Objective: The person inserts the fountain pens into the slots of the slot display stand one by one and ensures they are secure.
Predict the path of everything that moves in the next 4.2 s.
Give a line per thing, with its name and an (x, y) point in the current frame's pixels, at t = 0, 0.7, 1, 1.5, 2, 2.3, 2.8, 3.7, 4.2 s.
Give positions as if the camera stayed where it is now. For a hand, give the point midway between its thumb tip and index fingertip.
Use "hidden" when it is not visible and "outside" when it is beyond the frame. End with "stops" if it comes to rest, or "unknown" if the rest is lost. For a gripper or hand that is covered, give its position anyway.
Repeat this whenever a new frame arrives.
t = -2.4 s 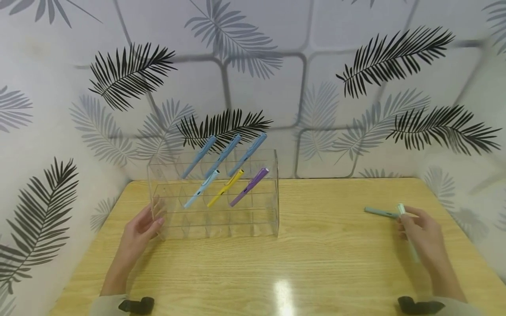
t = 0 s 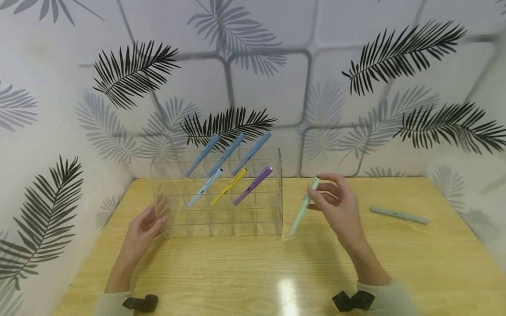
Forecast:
light mint green fountain pen: (304, 206) (258, 201) (243, 199) (223, 206) (217, 209) (212, 214) (208, 218) stops
right hand: (309, 183) (271, 182) (258, 182) (237, 189) (228, 198) (225, 201) (223, 204) (224, 204) (230, 204)

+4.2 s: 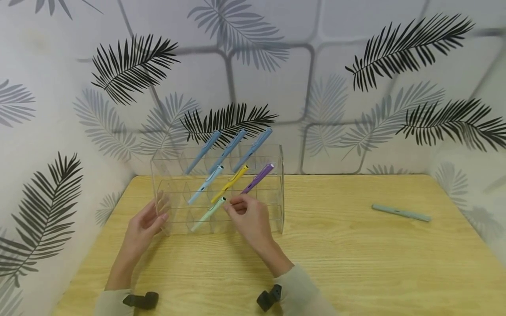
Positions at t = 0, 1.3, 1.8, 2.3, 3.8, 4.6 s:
gray-green fountain pen: (401, 212) (401, 212) (401, 212) (401, 212) (402, 213) (411, 198)
right hand: (230, 201) (302, 194) (341, 182) (376, 183) (403, 213) (420, 191)

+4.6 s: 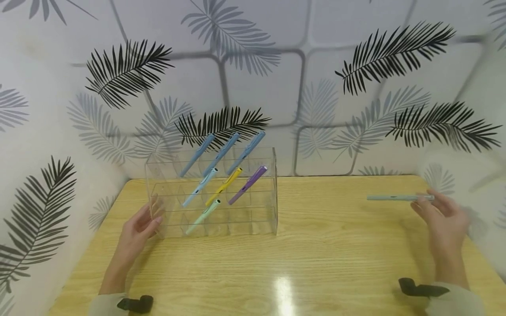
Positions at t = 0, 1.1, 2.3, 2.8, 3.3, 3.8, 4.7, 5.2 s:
gray-green fountain pen: (400, 197) (349, 205) (297, 198) (270, 196) (246, 202) (230, 212) stops
right hand: (409, 191) (353, 184) (307, 180) (283, 182) (260, 190) (245, 197) stops

